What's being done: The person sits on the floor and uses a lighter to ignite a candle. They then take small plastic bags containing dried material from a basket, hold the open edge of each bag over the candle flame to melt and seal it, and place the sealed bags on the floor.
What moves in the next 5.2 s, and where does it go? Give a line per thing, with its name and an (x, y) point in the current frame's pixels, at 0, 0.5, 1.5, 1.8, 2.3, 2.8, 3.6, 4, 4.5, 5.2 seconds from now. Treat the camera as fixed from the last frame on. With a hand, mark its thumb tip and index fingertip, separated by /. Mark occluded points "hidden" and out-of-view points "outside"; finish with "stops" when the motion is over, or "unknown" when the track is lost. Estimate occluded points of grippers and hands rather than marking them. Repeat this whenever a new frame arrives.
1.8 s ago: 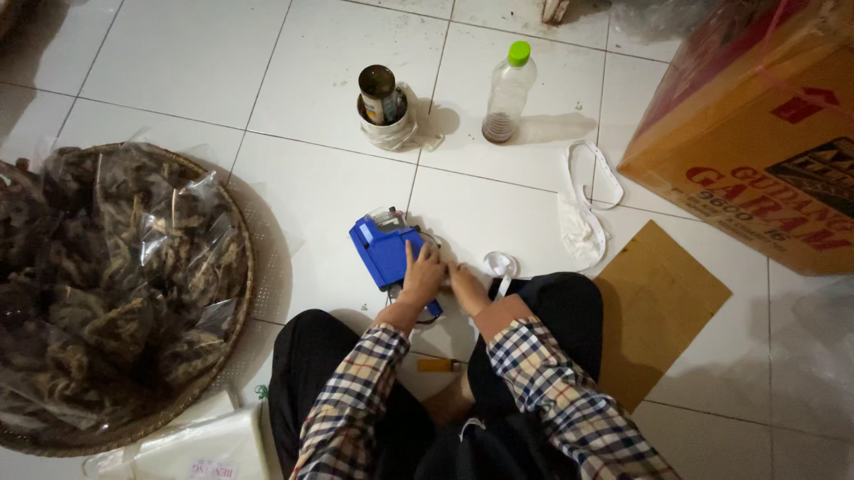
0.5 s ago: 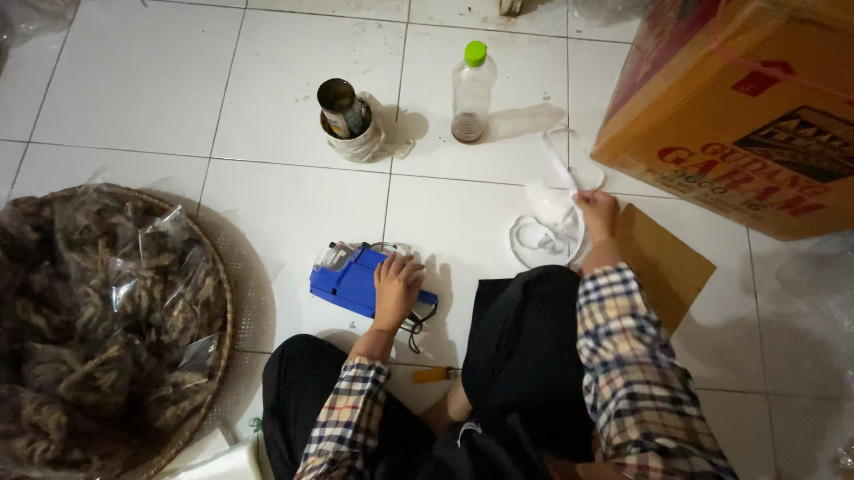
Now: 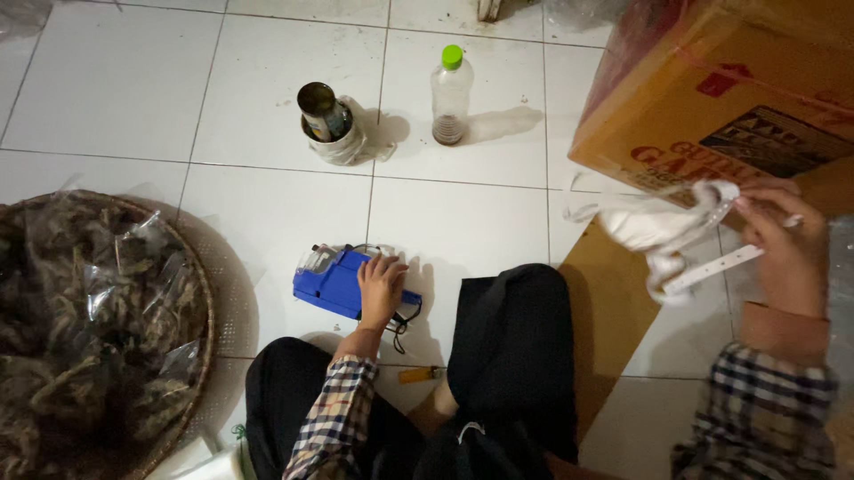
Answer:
blue price label gun: (340, 283) (344, 278) (375, 282) (437, 240) (492, 220) stops
long white paper strip: (687, 247) (733, 246) (718, 320) stops
crumpled white tissue: (643, 221) (589, 269) stops
yellow lighter: (418, 375) (418, 375) (418, 375) (418, 375) hidden hidden (380, 294) (379, 289) (372, 282) (380, 293)
tin can oil lamp: (328, 124) (328, 124) (328, 124) (328, 124) (328, 124) (328, 124) (306, 122) (322, 139) (353, 196) (368, 219)
left hand: (403, 274)/(405, 266) (436, 292)/(439, 286) (332, 273)/(328, 265) (380, 288)/(370, 276) (439, 387)/(441, 367) (441, 386)/(452, 358) (390, 282)/(381, 271) (384, 277)/(373, 267) (375, 271)/(360, 262) (382, 278)/(371, 265)
right hand: (745, 195)/(747, 202) (790, 273)/(793, 273) (405, 316)/(394, 264) (475, 249)/(453, 212) (519, 239)/(515, 194) (454, 238)/(441, 210) (333, 138)/(330, 137) (349, 153)/(341, 154) (381, 208)/(372, 208) (405, 257)/(406, 256)

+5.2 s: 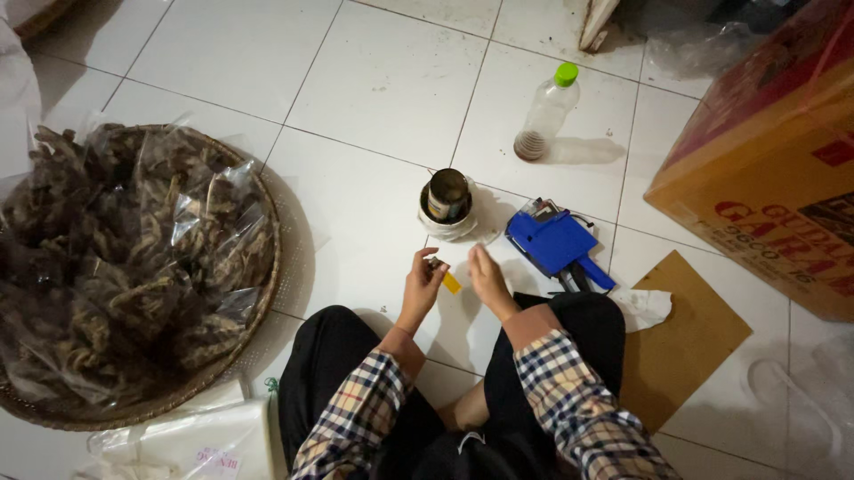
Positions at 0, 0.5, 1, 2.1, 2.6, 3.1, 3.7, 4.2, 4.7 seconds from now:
yellow lighter: (446, 276) (474, 238) (476, 233) hidden (523, 244) hidden hidden (473, 233) (463, 235)
left hand: (445, 265)/(436, 251) (444, 291)/(406, 256) (454, 318)/(408, 263) stops
right hand: (468, 252)/(468, 251) (465, 241)/(465, 238) (479, 217)/(468, 222) (482, 212)/(469, 214) (507, 238)/(516, 225) (631, 300)/(640, 296) (630, 253)/(631, 248) (492, 212)/(468, 241) (468, 220)/(460, 232)

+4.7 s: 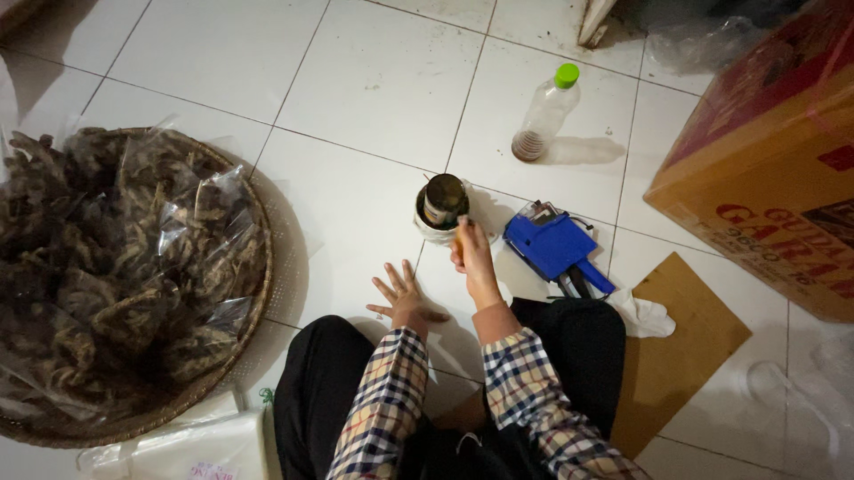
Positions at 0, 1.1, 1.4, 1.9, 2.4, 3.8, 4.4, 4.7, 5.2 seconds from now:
yellow lighter: (460, 236) (455, 234) (452, 236) (455, 239) (459, 246) (462, 237) (474, 239) (471, 239) (483, 251)
right hand: (465, 220)/(456, 232) (459, 217)/(453, 238) (458, 217)/(451, 239) (459, 223)/(453, 243) (462, 229)/(455, 249) (467, 222)/(458, 241) (501, 219)/(468, 244) (499, 218)/(466, 244) (493, 240)/(475, 246)

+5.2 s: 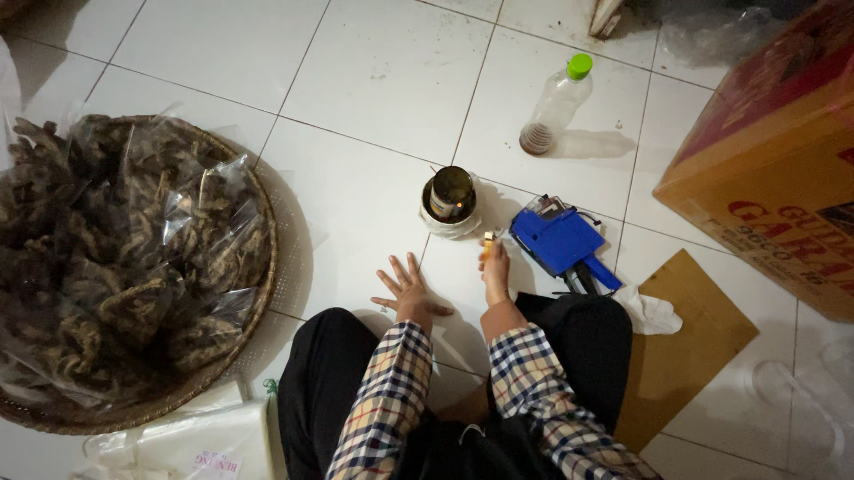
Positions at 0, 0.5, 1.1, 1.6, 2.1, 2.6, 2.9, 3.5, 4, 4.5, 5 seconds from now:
blue price label gun: (560, 240) (560, 240) (560, 240) (556, 245) (575, 236) (623, 240) (630, 239) stops
yellow lighter: (488, 247) (524, 230) (610, 292) (700, 357) stops
small plastic bag of dried material: (236, 247) (236, 247) (236, 247) (236, 247) (236, 247) (236, 247) (236, 247) (236, 247) (231, 246) (228, 232) (353, 234)
left hand: (454, 311)/(407, 256) (453, 310)/(406, 256) (452, 311)/(407, 255) (452, 313)/(404, 258) (450, 311)/(403, 258) (449, 312)/(403, 259) (450, 310)/(403, 257) (431, 303)/(406, 255) (259, 232)/(237, 219) (209, 249)/(212, 246) (293, 239)/(301, 237)
right hand: (499, 235)/(481, 241) (524, 229)/(528, 229) (640, 273)/(662, 260) (574, 280)/(599, 232) (574, 270)/(622, 235) (599, 265)/(659, 255) (600, 262)/(640, 246) (555, 267)/(561, 257) (554, 266)/(560, 259) (554, 266)/(558, 259) (468, 278)/(472, 232)

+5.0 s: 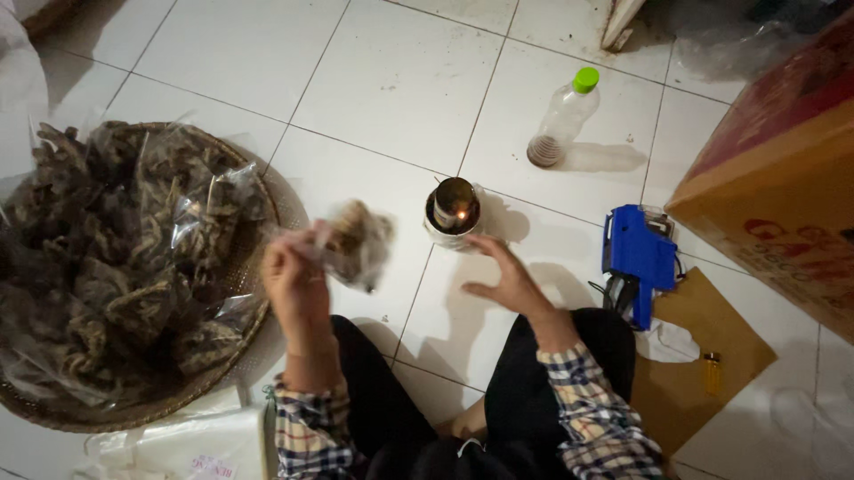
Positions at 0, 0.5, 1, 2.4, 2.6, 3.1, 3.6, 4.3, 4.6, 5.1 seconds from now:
small plastic bag of dried material: (354, 245) (441, 291) (459, 295) (447, 289) (454, 288) (457, 282) stops
left hand: (293, 249)/(301, 248) (420, 281)/(423, 242) (451, 318)/(444, 277) (438, 294)/(431, 270) (431, 287)/(430, 262) (438, 276)/(440, 261) (426, 269)/(432, 261) (419, 267)/(426, 269) (422, 267)/(426, 267) (420, 270)/(428, 276)
right hand: (468, 289)/(471, 243) (453, 332)/(447, 294) (453, 317)/(451, 278) (457, 294)/(448, 269) (469, 283)/(454, 265) (481, 277)/(461, 264) (485, 263)/(476, 254) (492, 252)/(481, 250) (489, 257)/(481, 252) (495, 262)/(487, 260)

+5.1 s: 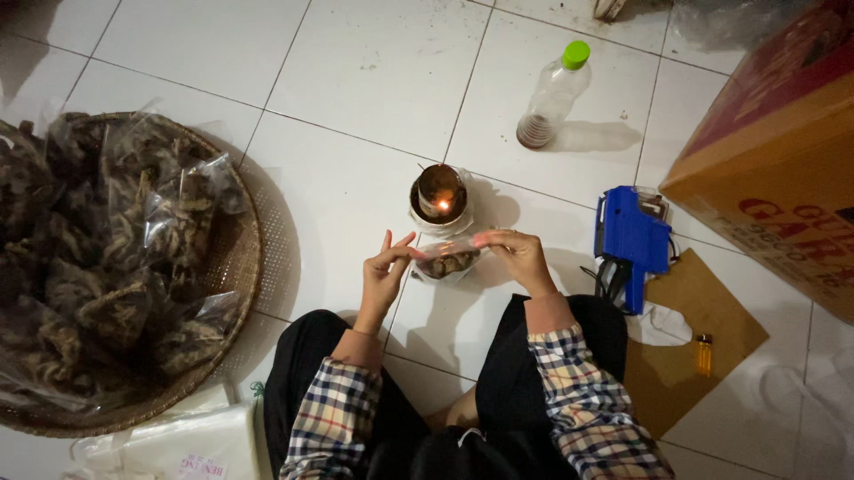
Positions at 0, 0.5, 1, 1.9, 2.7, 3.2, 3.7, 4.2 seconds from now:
left hand: (409, 252)/(418, 258) (431, 247)/(410, 237) (441, 242)/(438, 235) (440, 223)/(440, 220) (438, 219)/(436, 216) (438, 221)/(436, 217) stops
right hand: (488, 243)/(479, 241) (487, 239)/(478, 239) (486, 236)/(478, 236) (457, 221)/(457, 216) (455, 215)/(458, 210) (453, 213)/(459, 212) (455, 213)/(464, 209) (453, 215)/(469, 201)

